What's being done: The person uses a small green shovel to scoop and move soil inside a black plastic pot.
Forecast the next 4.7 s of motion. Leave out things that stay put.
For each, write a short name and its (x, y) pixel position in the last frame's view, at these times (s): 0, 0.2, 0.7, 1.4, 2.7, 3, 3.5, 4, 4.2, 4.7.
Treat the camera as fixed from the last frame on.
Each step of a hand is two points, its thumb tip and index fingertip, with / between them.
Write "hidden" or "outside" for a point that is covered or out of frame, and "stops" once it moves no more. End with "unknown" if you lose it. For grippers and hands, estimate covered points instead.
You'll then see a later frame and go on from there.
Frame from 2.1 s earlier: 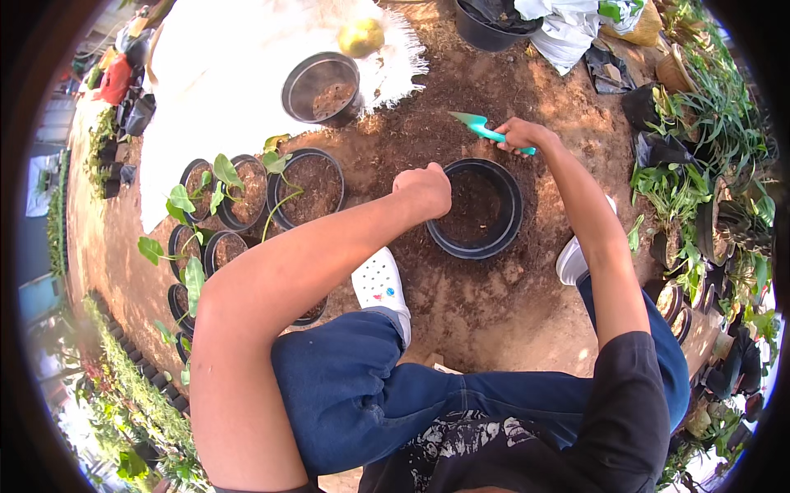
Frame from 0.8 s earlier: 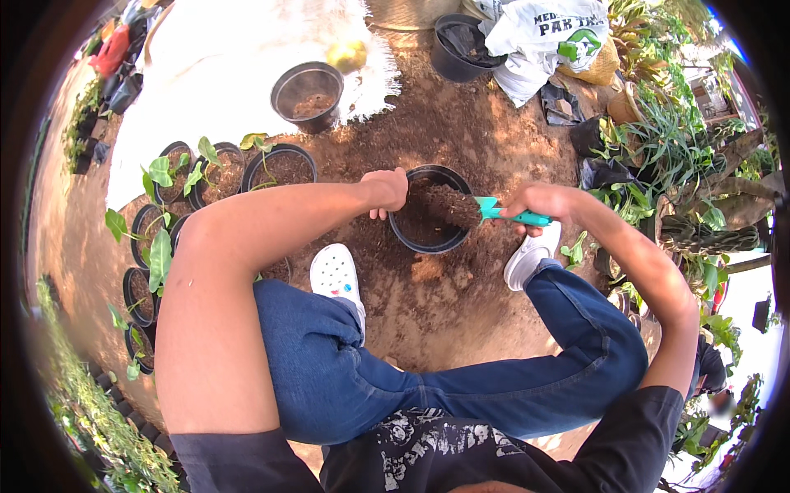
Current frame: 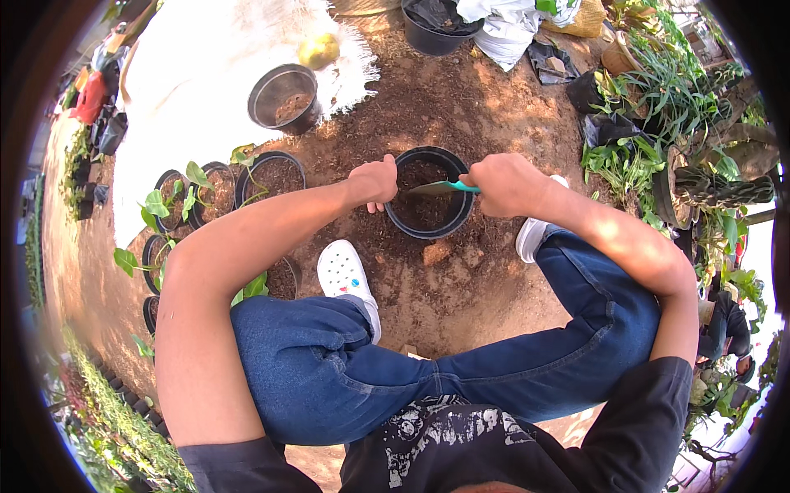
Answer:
small green garden trowel: (449, 187) (450, 194) (448, 198) (448, 198) (448, 195) (447, 197) (443, 201) (457, 208) (441, 196) (441, 188)
right hand: (488, 198)/(486, 190) (486, 209)/(488, 206) (481, 217)/(484, 211) (479, 216)/(479, 208) (481, 213)/(474, 201) (480, 220)/(477, 215) (476, 217)/(471, 208) (490, 214)/(490, 208) (477, 204)/(476, 199) (476, 199)/(470, 192)

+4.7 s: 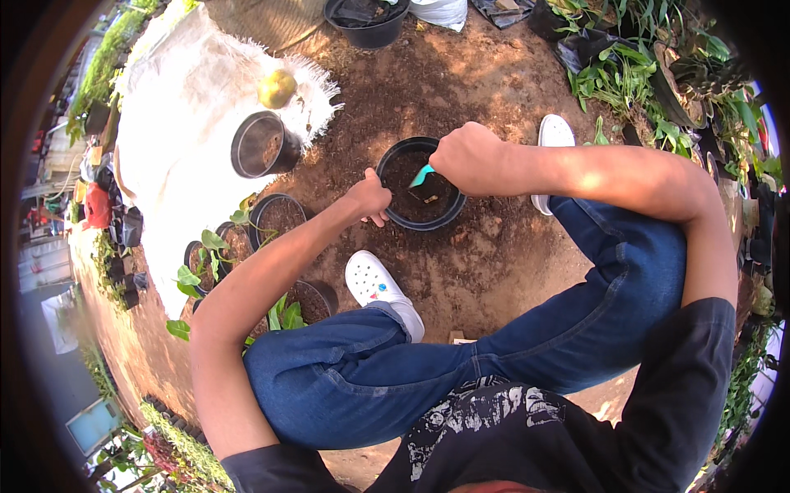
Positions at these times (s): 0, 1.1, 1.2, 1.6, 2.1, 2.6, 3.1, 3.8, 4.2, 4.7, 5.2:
small green garden trowel: (422, 175) (424, 176) (438, 177) (441, 186) (435, 186) (441, 173) (439, 179) (439, 193) stops
right hand: (460, 173)/(452, 168) (464, 176)/(463, 172) (471, 183)/(471, 179) (476, 180)/(475, 175) (473, 188)/(466, 181) (477, 176)/(474, 167) (476, 181)/(474, 177) (478, 199)/(475, 191) (479, 203)/(476, 195) (481, 205)/(479, 198) (484, 208)/(482, 199)

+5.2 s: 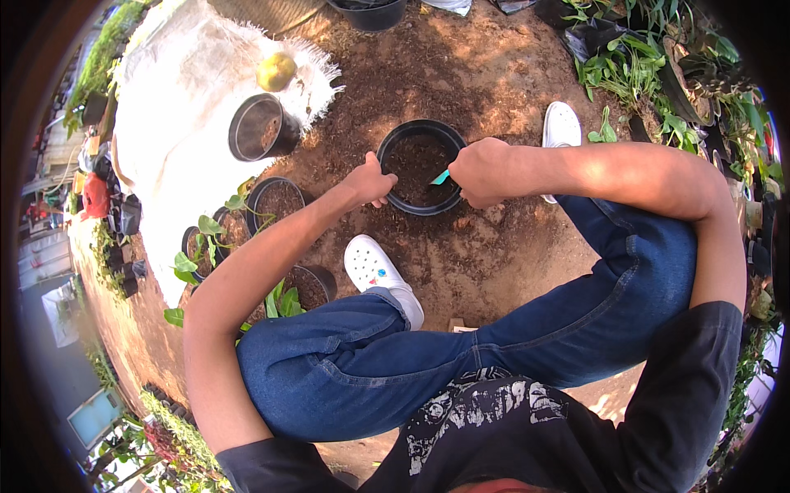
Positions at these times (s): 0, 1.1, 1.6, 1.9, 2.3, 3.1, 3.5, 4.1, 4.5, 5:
small green garden trowel: (441, 177) (440, 179) (441, 178) (441, 178) (438, 177) (440, 179) (439, 181) (432, 184) (435, 169) (423, 168)
right hand: (486, 194)/(485, 184) (472, 199)/(489, 185) (472, 200)/(489, 185) (471, 200)/(488, 184) (465, 194)/(483, 178) (473, 204)/(482, 184) (474, 204)/(481, 183) (473, 195)/(474, 186) (469, 179)/(470, 171) (460, 171)/(452, 168)

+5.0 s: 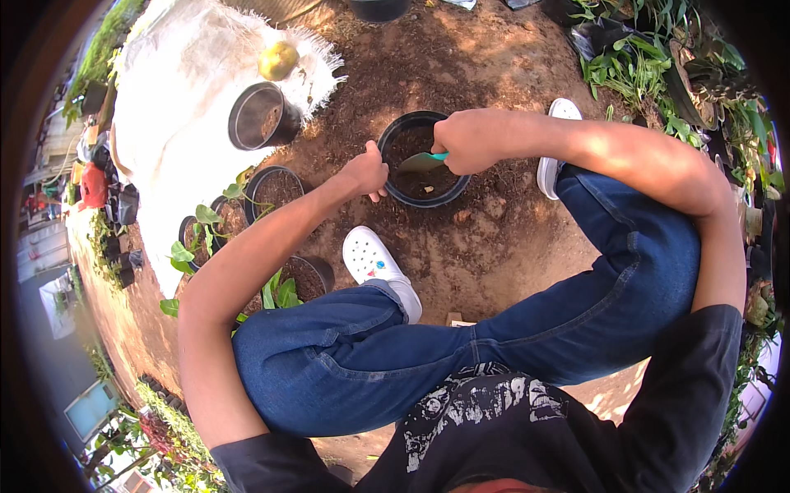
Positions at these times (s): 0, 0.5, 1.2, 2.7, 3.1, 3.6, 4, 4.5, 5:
small green garden trowel: (426, 160) (436, 173) (436, 152) (452, 146) (424, 173) (448, 158) (442, 159) (436, 160) (448, 168)
left hand: (385, 164)/(373, 161) (384, 166)/(370, 159) (382, 166)/(373, 159) (379, 129)/(388, 123) (384, 137)/(387, 134) (381, 129)/(386, 127) (378, 139)/(385, 131) (381, 134)/(378, 136) (382, 137)/(379, 135)
right hand: (463, 163)/(455, 160) (471, 165)/(466, 172) (474, 145)/(481, 145) (475, 151)/(481, 157) (437, 181)/(445, 184) (481, 153)/(463, 150) (463, 164)/(455, 166) (472, 155)/(482, 157) (465, 163)/(480, 166)

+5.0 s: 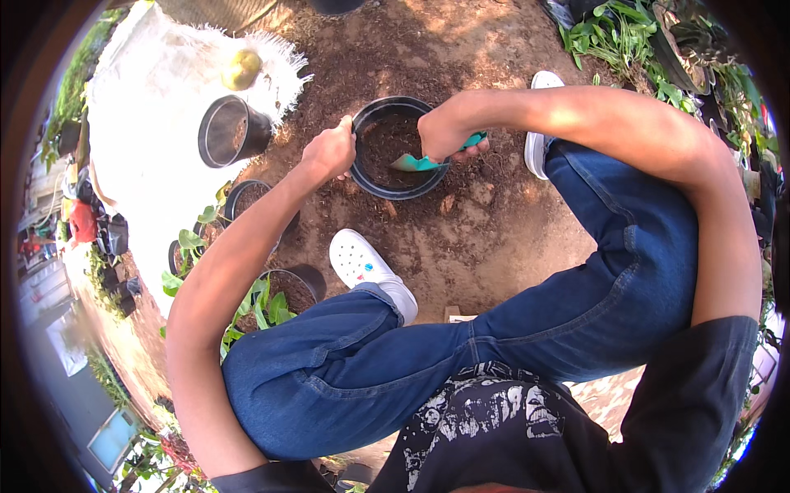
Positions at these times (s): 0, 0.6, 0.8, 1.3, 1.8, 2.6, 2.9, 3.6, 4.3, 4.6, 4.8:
small green garden trowel: (422, 163) (393, 146) (412, 156) (403, 153) (425, 166) (415, 169) (422, 145) (418, 171) (397, 124) (406, 164) (411, 161)
left hand: (351, 135)/(349, 133) (344, 137)/(343, 139) (350, 134)/(347, 134) (349, 135)/(346, 135) (359, 157)/(336, 145) stops
right hand: (441, 154)/(457, 156) (431, 141)/(438, 142) (452, 159)/(456, 158) (438, 146)/(438, 146) (455, 151)/(451, 150) (437, 161)/(442, 162) (442, 141)/(455, 141) (428, 172)/(443, 180) (437, 125)/(440, 122) (449, 158)/(458, 154) (448, 168)/(448, 162)

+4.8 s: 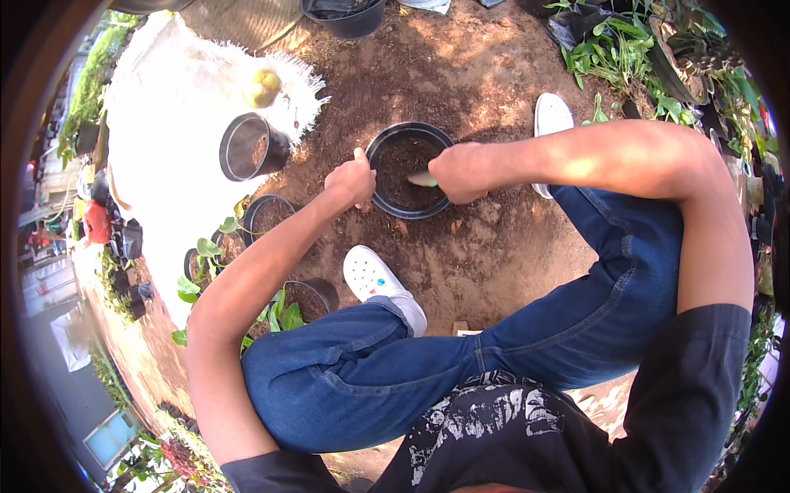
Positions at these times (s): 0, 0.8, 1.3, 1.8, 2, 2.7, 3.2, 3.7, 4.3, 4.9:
small green garden trowel: (423, 180) (428, 176) (418, 179) (425, 189) (429, 186) (421, 166) (427, 185) (421, 172) (423, 162) (424, 180)
right hand: (458, 186)/(458, 181) (461, 169)/(460, 167) (456, 170)/(468, 175) (454, 189)/(466, 187) (458, 176)/(474, 178) (453, 167)/(449, 156) (462, 188)/(465, 181) (457, 176)/(453, 166) (456, 156)/(462, 156) (456, 183)/(464, 180)

